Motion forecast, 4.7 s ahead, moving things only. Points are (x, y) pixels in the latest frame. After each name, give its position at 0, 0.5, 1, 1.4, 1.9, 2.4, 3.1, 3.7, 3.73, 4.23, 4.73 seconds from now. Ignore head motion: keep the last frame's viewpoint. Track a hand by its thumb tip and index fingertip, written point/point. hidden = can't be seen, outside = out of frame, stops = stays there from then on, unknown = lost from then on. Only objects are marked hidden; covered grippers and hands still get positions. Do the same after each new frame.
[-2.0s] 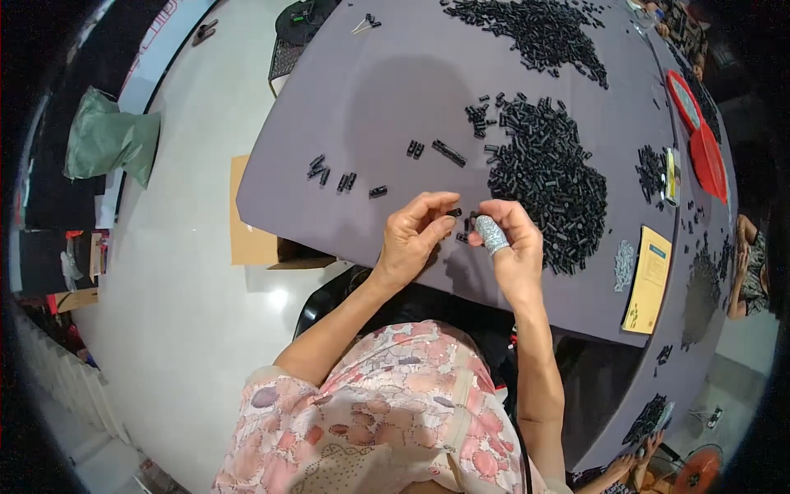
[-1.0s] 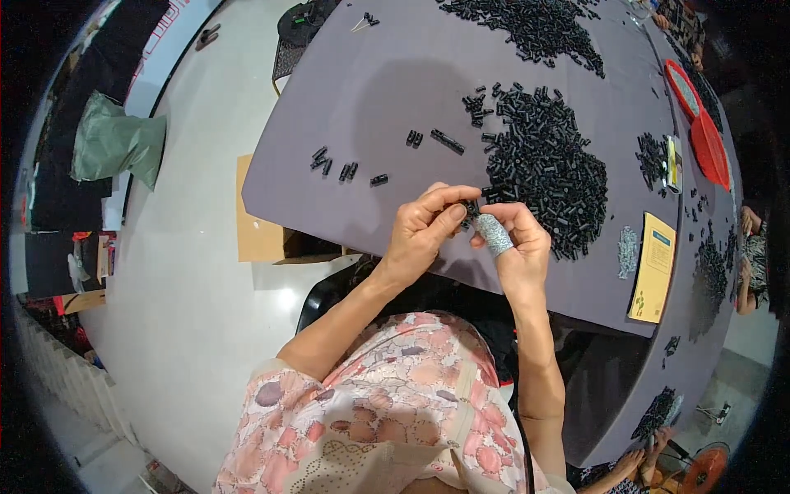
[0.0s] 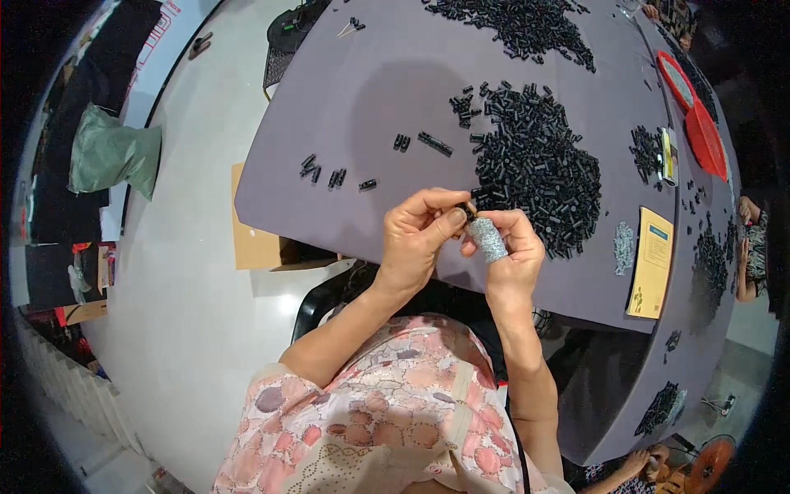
small black plastic clip: (468, 210) (460, 211) (462, 229) (467, 234) (430, 219) hidden hidden hidden hidden hidden hidden
left hand: (461, 216)/(465, 197) (454, 216)/(459, 195) (455, 221)/(457, 190) (454, 230)/(459, 198) (421, 215)/(416, 194) (367, 181)/(363, 164) (360, 148)/(348, 130) (286, 164)/(276, 155) (281, 164)/(271, 157) (238, 174)/(247, 179) (226, 172)/(225, 170)
right hand: (478, 224)/(478, 217) (469, 226)/(471, 218) (458, 243)/(457, 210) (453, 244)/(458, 220) (422, 242)/(423, 206) (477, 260)/(462, 236) (475, 268)/(466, 255) (472, 265)/(466, 255) (473, 265)/(467, 255) (470, 264)/(464, 254) (479, 283)/(472, 263)

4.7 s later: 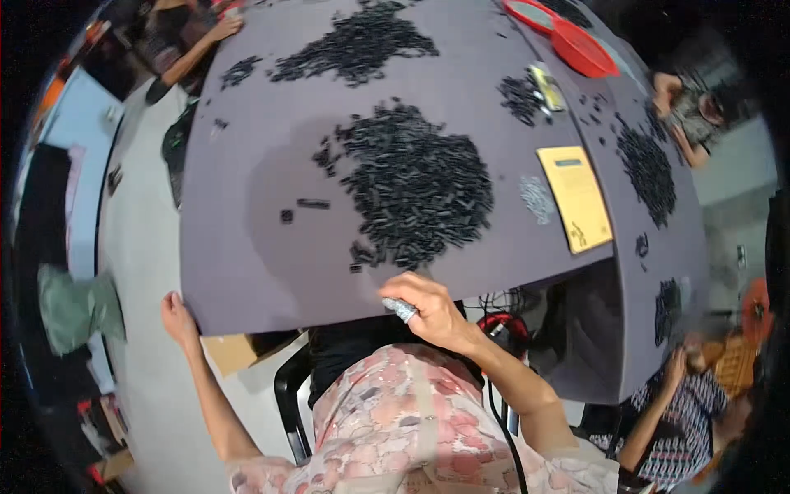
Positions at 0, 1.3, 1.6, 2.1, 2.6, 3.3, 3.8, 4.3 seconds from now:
small black plastic clip: (314, 204) (314, 204) (314, 204) (314, 204) (315, 203) (325, 209) (341, 233) (351, 239)
left hand: (173, 296)/(172, 294) (296, 251)/(296, 245) (294, 257)/(295, 252) (302, 253)/(301, 248) (309, 206)/(311, 197) (328, 214)/(325, 198) (337, 237)/(340, 217) (342, 245)/(348, 231)
right hand: (403, 304)/(385, 291) (512, 197)/(498, 183) (505, 189)/(494, 179) (517, 193)/(510, 184) (508, 240)/(494, 220) (482, 262)/(469, 242) (449, 264)/(434, 249) (432, 277)/(420, 264)

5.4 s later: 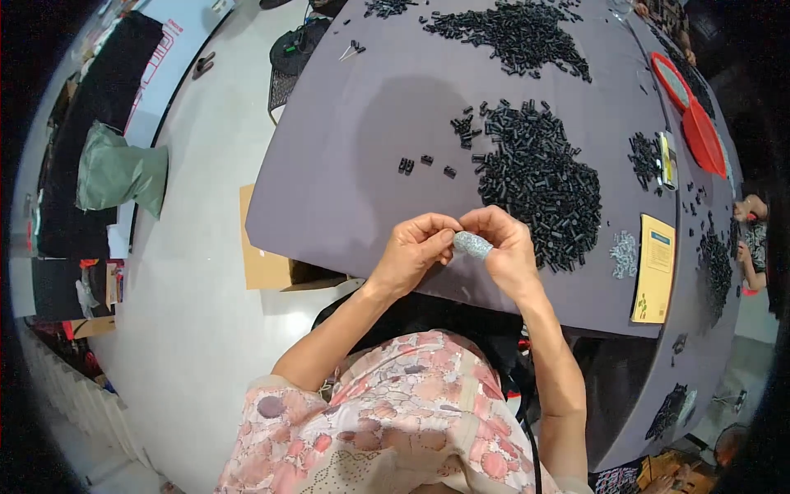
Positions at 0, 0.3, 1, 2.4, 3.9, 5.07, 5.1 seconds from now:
small black plastic clip: (454, 236) (400, 203) (388, 204) (475, 229) (490, 238) stops
left hand: (448, 232)/(457, 227) (393, 204)/(401, 199) (382, 205)/(389, 200) (462, 221)/(470, 218) (478, 232)/(489, 217) (476, 229)/(488, 224) (477, 230)/(489, 224)
right hand: (461, 237)/(460, 224) (439, 194)/(434, 180) (484, 152)/(472, 136) (495, 231)/(494, 218) (504, 248)/(498, 234) (497, 257)/(498, 244) (497, 257)/(498, 244)

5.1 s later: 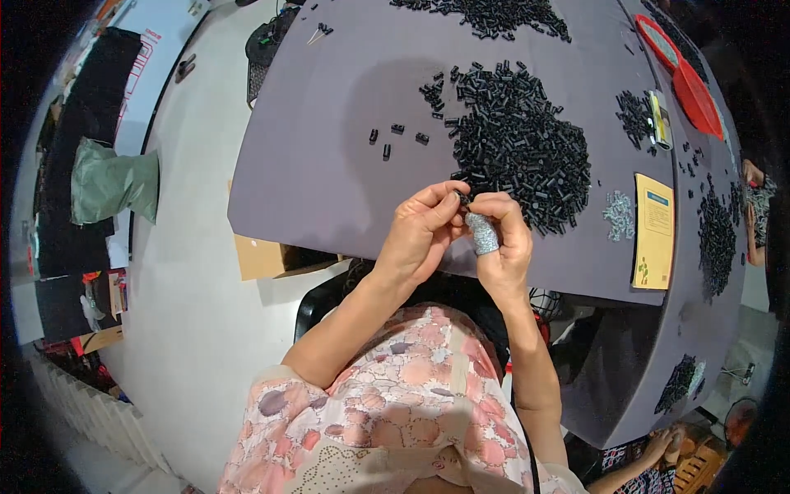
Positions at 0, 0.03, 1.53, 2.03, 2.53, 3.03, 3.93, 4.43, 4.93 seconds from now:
small black plastic clip: (464, 199) (464, 199) (476, 227) (477, 232) (467, 231) (392, 197) hidden hidden hidden
small black plastic clip: (422, 138) (422, 138) (422, 138) (422, 138) (422, 138) (422, 138) (422, 138) (422, 138) (454, 171)
left hand: (450, 193)/(464, 186) (452, 193)/(465, 186) (471, 220)/(470, 192) (468, 230)/(467, 197) (462, 229)/(460, 204) (389, 187)/(394, 178) (379, 155)/(382, 142) (413, 141)/(419, 128) (452, 180)/(454, 167)
right hand: (478, 221)/(475, 207) (478, 221)/(476, 207) (462, 244)/(469, 212) (458, 248)/(467, 217) (457, 245)/(465, 221) (616, 209)/(614, 197) (604, 200)/(607, 199) (561, 242)/(565, 228) (503, 222)/(496, 200)

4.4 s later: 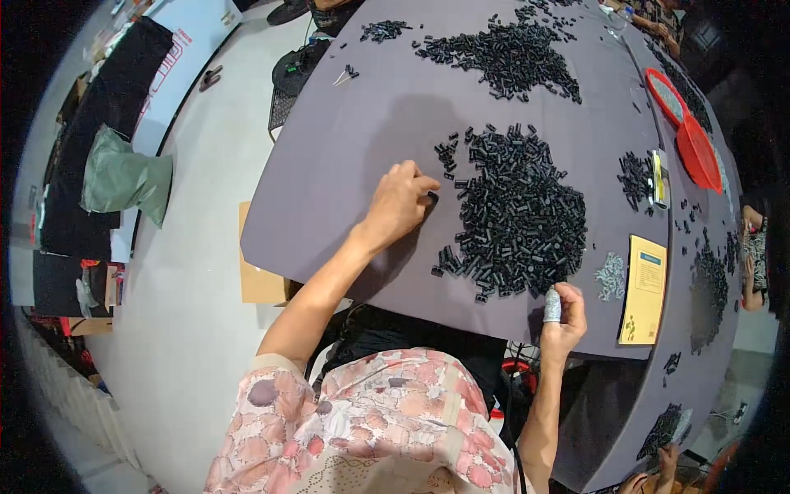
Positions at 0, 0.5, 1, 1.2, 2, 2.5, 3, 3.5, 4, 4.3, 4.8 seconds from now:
small black plastic clip: (432, 196) (460, 233) (464, 262) (461, 262) (423, 240) (421, 234) (426, 239) (427, 240) (430, 242) (431, 244) (438, 243)
left hand: (423, 197)/(431, 186) (456, 241)/(459, 228) (452, 252)/(456, 247) (454, 256)/(455, 252) (418, 233)/(423, 229) (415, 227)/(419, 224) (418, 229)/(421, 228) (420, 238)/(423, 231) (423, 237)/(424, 230) (428, 235)/(427, 232) (429, 238)/(431, 228)
right hand: (552, 301)/(556, 289) (499, 283)/(495, 263) (485, 289)/(479, 262) (480, 291)/(472, 263) (464, 184)/(458, 171) (463, 220)/(455, 206) (445, 250)/(444, 240) (445, 254)/(441, 242) (447, 261)/(441, 246) (452, 260)/(446, 245) (449, 257)/(447, 246)

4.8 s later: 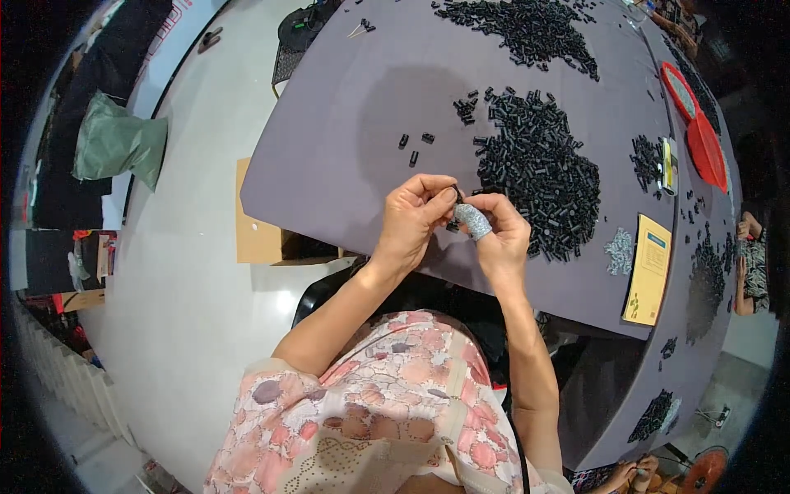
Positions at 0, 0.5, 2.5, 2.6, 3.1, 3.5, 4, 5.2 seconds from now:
small black plastic clip: (459, 195) (462, 217) (451, 228) (452, 227) (408, 205) (409, 205) (411, 210) hidden
left hand: (449, 191)/(451, 181) (455, 203)/(454, 183) (442, 217)/(444, 198) (444, 211)/(448, 193) (406, 190)/(415, 191) (407, 192)/(417, 193) (410, 197)/(418, 194) (426, 143)/(427, 130)
right hand: (467, 213)/(466, 201) (457, 229)/(457, 197) (446, 236)/(449, 217) (452, 241)/(460, 213) (610, 270)/(611, 252) (607, 264)/(606, 252) (601, 240)/(604, 232) (582, 262)/(586, 254)

